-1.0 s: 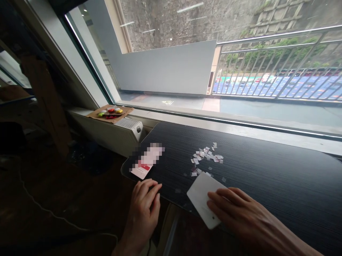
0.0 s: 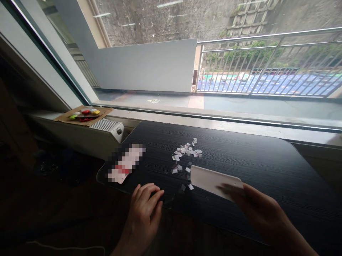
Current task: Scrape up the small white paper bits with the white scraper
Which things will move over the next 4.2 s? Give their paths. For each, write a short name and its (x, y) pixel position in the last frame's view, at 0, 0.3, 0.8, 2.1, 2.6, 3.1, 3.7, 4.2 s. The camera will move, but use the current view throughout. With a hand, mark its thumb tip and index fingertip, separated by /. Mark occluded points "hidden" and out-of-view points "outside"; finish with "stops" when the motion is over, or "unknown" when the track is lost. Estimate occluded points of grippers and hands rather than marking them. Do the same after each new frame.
white plastic scraper: (216, 183) (220, 184) (221, 185) (236, 190) (222, 184) (210, 182) (238, 187) (244, 186)
left hand: (157, 201)/(165, 194) (164, 201)/(172, 193) (168, 199)/(177, 192) (185, 198)/(193, 190) (165, 202)/(173, 194) (162, 205)/(171, 195) stops
right hand: (229, 193)/(220, 185) (232, 195)/(225, 187) (237, 197)/(228, 189) (251, 199)/(241, 191) (237, 195)/(228, 187) (224, 193)/(215, 185) (253, 196)/(245, 191) (260, 189)/(254, 187)

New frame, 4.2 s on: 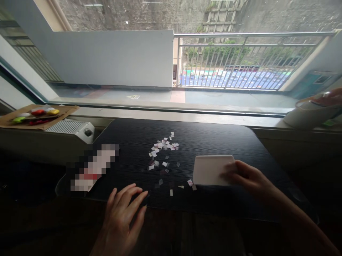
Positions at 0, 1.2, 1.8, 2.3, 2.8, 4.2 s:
white plastic scraper: (214, 171) (222, 203) (218, 181) (208, 173) (216, 177) (228, 182)
right hand: (225, 171)/(222, 170) (236, 203)/(234, 200) (225, 182)/(226, 182) (219, 176)/(220, 175) (225, 177)/(224, 176) (238, 189)/(238, 189)

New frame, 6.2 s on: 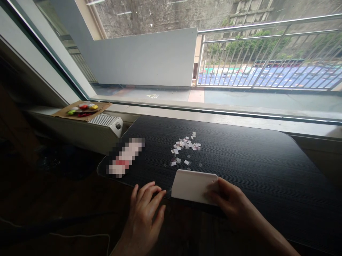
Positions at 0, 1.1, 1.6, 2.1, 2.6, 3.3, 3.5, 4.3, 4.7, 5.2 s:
white plastic scraper: (195, 187) (211, 165) (213, 166) (239, 190) (230, 183) (231, 179) (205, 172) (203, 183) (200, 189) (205, 191)
right hand: (209, 192)/(206, 192) (221, 173)/(220, 173) (222, 174)/(220, 174) (252, 194)/(253, 197) (244, 187)/(241, 185) (244, 186)/(242, 186) (217, 177)/(216, 179) (216, 188)/(214, 190) (214, 194)/(212, 196) (219, 197)/(216, 199)

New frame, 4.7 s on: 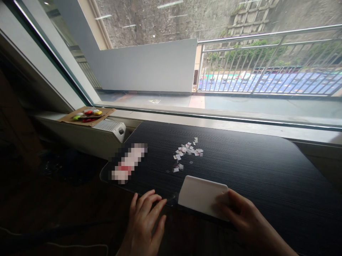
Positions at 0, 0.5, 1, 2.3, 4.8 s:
white plastic scraper: (204, 197) (208, 199) (213, 203) (203, 194) (199, 163)
right hand: (218, 202)/(215, 204) (222, 205)/(219, 207) (227, 211)/(225, 213) (218, 199)/(213, 197) (211, 167)/(207, 168)

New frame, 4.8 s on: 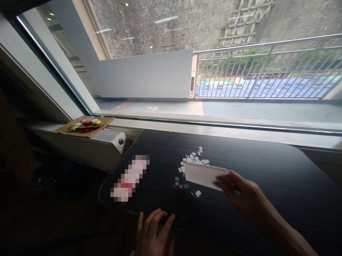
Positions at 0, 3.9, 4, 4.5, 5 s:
white plastic scraper: (206, 176) (277, 203) (257, 192) (220, 183) (217, 210)
right hand: (220, 182)/(216, 183) (298, 219)/(295, 221) (274, 205)/(271, 206) (232, 192)/(232, 191) (234, 212)/(233, 214)

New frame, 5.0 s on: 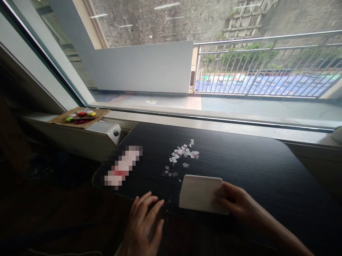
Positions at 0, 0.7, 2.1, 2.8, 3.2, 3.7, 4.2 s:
white plastic scraper: (202, 194) (210, 207) (239, 200) (257, 215) (274, 227) (211, 182) (200, 172)
left hand: (155, 218)/(162, 202) (156, 219)/(163, 203) (153, 221)/(160, 204) (158, 219)/(166, 204) (157, 216)/(165, 201) (154, 217)/(162, 204) (148, 216)/(154, 202)
right hand: (216, 195)/(216, 198) (224, 213)/(222, 215) (247, 195)/(241, 194) (274, 218)/(264, 213) (291, 232)/(282, 228) (224, 187)/(222, 186) (208, 175)/(206, 176)

